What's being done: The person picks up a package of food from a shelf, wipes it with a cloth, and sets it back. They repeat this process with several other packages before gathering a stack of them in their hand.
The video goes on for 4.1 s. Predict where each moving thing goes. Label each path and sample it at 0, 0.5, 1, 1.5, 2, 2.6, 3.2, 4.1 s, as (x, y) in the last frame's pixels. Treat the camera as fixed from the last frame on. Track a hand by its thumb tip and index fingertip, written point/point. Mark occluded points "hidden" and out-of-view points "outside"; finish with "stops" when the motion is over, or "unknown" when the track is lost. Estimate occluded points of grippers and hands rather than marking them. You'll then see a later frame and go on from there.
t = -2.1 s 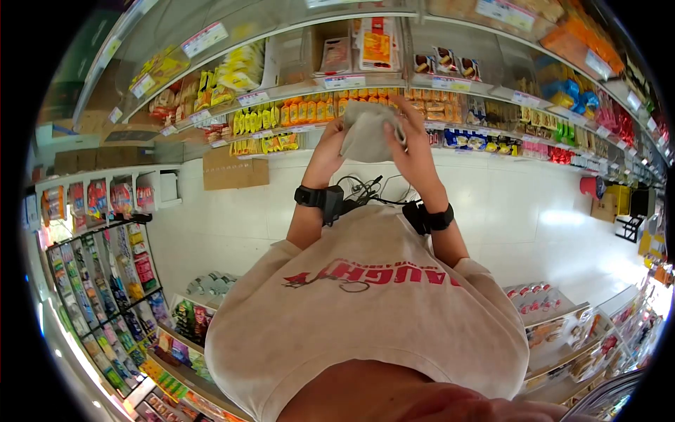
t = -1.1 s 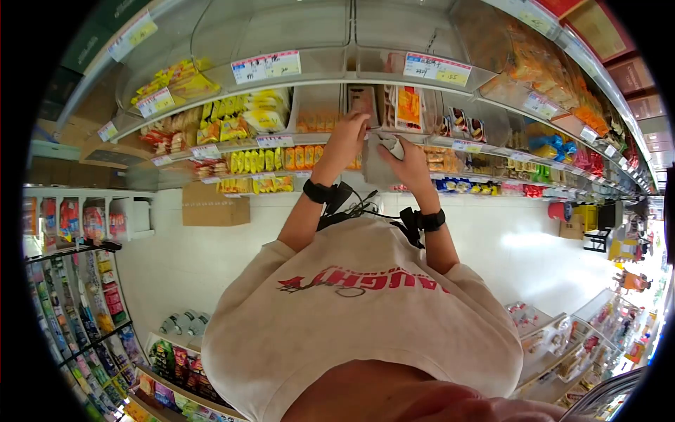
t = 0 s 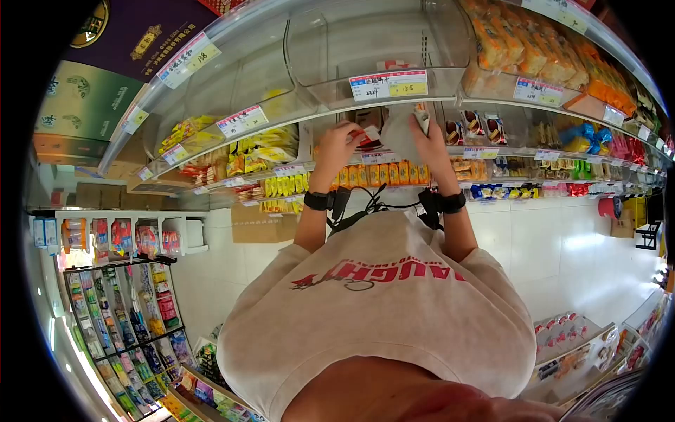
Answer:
grey cloth: (401, 131) (400, 125) (353, 152) (352, 176) (304, 179) (336, 177) (368, 189) (473, 184)
orange snack pack with red label: (367, 134) (369, 144) (346, 169) (347, 166) (345, 161) (313, 170) (363, 144) (430, 204)
left hand: (364, 133)/(361, 130) (357, 144)/(354, 139) (317, 144)/(314, 141) (314, 165)/(311, 162) (286, 180)/(310, 156) (293, 186)/(303, 184) (318, 176)/(343, 148) (438, 209)/(430, 197)
right hand: (412, 117)/(411, 116) (392, 128)/(393, 117) (343, 162)/(347, 152) (332, 176)/(338, 169) (306, 192)/(302, 161) (323, 184)/(327, 170) (366, 199)/(368, 174) (465, 190)/(468, 181)

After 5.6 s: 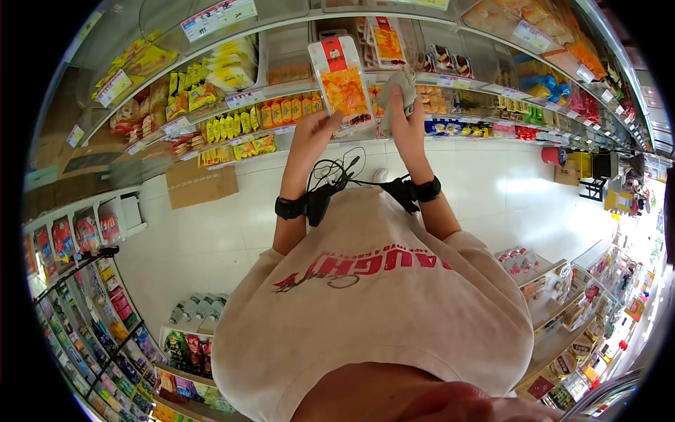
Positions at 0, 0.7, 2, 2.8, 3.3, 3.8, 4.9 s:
grey cloth: (395, 97) (390, 81) (368, 59) (348, 55) (313, 81) (344, 120) (481, 98)
orange snack pack with red label: (341, 84) (376, 46) (377, 38) stops
orange snack pack with red label: (333, 46) (333, 46) (340, 54) (325, 76) (314, 102) (345, 64) (465, 153)
left hand: (341, 113)/(343, 125) (374, 70)/(383, 70) (347, 50)/(342, 47) (309, 72)/(319, 65) (294, 87)/(321, 77) (327, 70)/(343, 64) (467, 123)/(454, 104)
right hand: (388, 93)/(390, 86) (387, 90)/(391, 72) (371, 64)/(375, 55) (337, 63)/(338, 53) (313, 92)/(320, 64) (351, 133)/(345, 108) (476, 108)/(484, 81)

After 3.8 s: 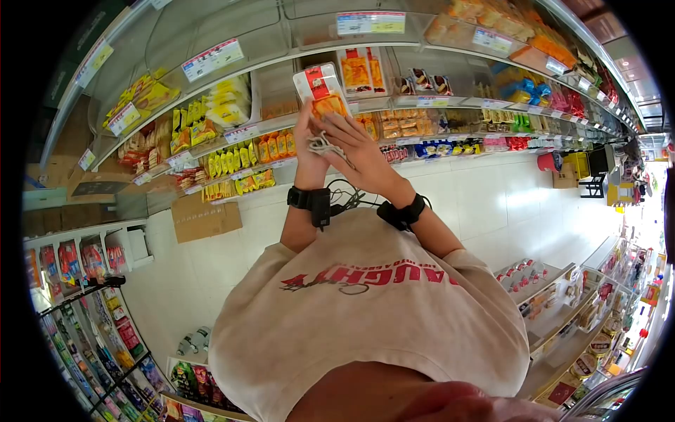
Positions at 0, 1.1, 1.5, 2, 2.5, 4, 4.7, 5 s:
grey cloth: (324, 145) (446, 108) (409, 162) (400, 145) (346, 135) (356, 68) (361, 70) (373, 71)
orange snack pack with red label: (323, 95) (433, 161) (389, 117) (380, 116) (315, 114) (358, 70) stops
left hand: (306, 102)/(320, 95) (436, 134)/(426, 119) (372, 122)/(385, 113) (370, 117)/(347, 102) (315, 125)/(327, 127) (324, 93)/(322, 72) (330, 99)/(326, 90) (327, 96)/(329, 85)
right hand: (330, 156)/(324, 134) (442, 118)/(447, 92) (411, 181)/(399, 159) (392, 140)/(386, 140) (337, 137)/(336, 137) (361, 73)/(365, 74) (362, 72)/(366, 75) (373, 74)/(374, 74)

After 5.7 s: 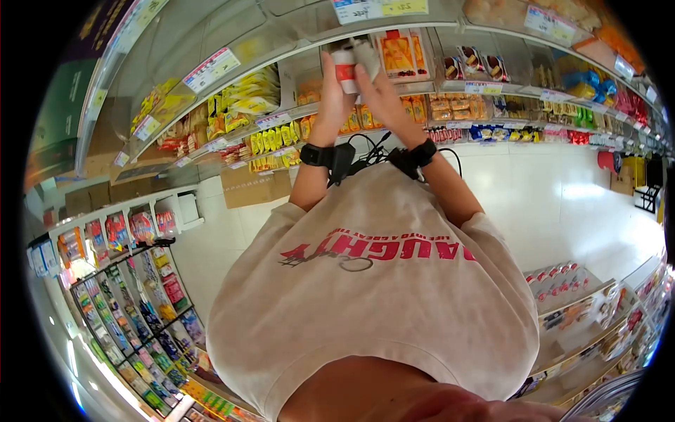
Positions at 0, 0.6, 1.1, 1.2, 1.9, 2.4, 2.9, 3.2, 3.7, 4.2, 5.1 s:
grey cloth: (364, 59) (340, 86) (361, 93) (380, 85) (459, 83) (516, 109) (494, 125) (438, 130) (366, 130) (418, 90) (394, 67)
orange snack pack with red label: (346, 73) (309, 107) (327, 106) (329, 93) (424, 127) (462, 119) (474, 108) (398, 99) (323, 108) (386, 66) (396, 50)
left hand: (325, 53)/(357, 51) (309, 95)/(307, 88) (305, 106)/(289, 98) (303, 107)/(277, 99) (439, 127)/(444, 106) (457, 124)/(455, 125) (473, 137)/(459, 109) (418, 114)/(431, 114) (329, 128)/(330, 118) (375, 99)/(368, 85) (361, 73)/(358, 56)
right hand: (357, 73)/(357, 57) (336, 90)/(340, 77) (350, 106)/(351, 95) (364, 99)/(368, 88) (454, 91)/(442, 89) (512, 104)/(496, 95) (485, 125)/(482, 118) (422, 143)/(422, 122) (353, 137)/(358, 134) (403, 96)/(408, 84) (402, 77)/(407, 61)

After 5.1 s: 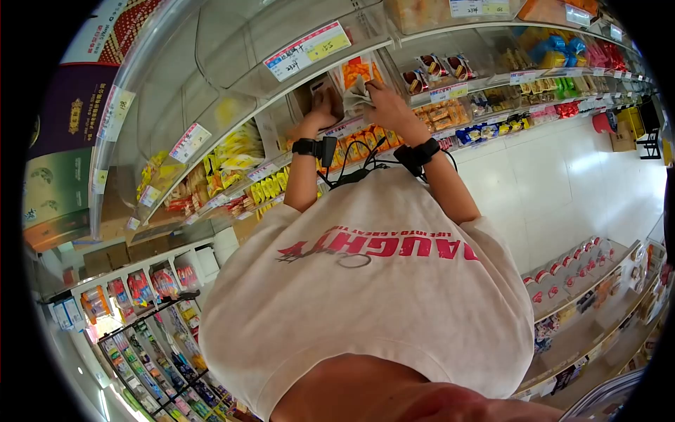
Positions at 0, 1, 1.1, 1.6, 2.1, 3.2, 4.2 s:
grey cloth: (355, 98) (324, 108) (299, 125) (325, 126) (357, 148) (396, 156) (462, 124)
orange snack pack with red label: (324, 95) (305, 114) (320, 104) (293, 165) (303, 159) (377, 98) (424, 143)
left hand: (335, 109)/(328, 93) (290, 100)/(309, 103) (273, 114)/(296, 104) (292, 161)/(290, 155) (284, 167)/(271, 156) (347, 141)/(376, 111) (421, 154)/(422, 148)
right hand: (365, 106)/(366, 88) (328, 123)/(322, 96) (300, 143)/(289, 118) (322, 131)/(328, 122) (341, 143)/(342, 135) (385, 165)/(372, 119) (457, 109)/(447, 103)

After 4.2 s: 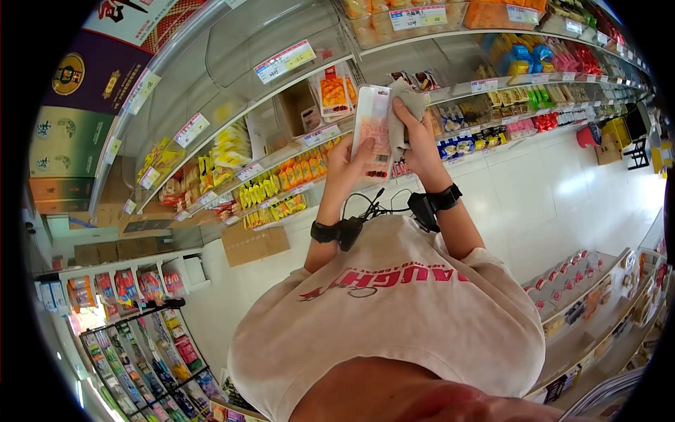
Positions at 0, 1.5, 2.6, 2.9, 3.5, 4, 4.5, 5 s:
grey cloth: (405, 114) (304, 170) (327, 109) (326, 113) (331, 106) (337, 101) (313, 125) (299, 148)
orange snack pack with red label: (374, 132) (276, 155) (328, 94) stops
orange snack pack with red label: (311, 118) (311, 118) hidden hidden hidden (304, 114) (277, 142) (273, 168)
left hand: (371, 141)/(374, 138) (263, 160)/(277, 169) (320, 98)/(320, 108) (305, 104)/(304, 99) (318, 122)/(314, 105) (299, 109)/(296, 108) (262, 139)/(261, 138) (260, 166)/(241, 160)
right hand: (398, 101)/(393, 99) (295, 182)/(300, 168) (336, 118)/(327, 93) (336, 118)/(328, 102) (340, 115)/(331, 98) (338, 111)/(337, 94) (303, 115)/(311, 115) (291, 161)/(293, 152)

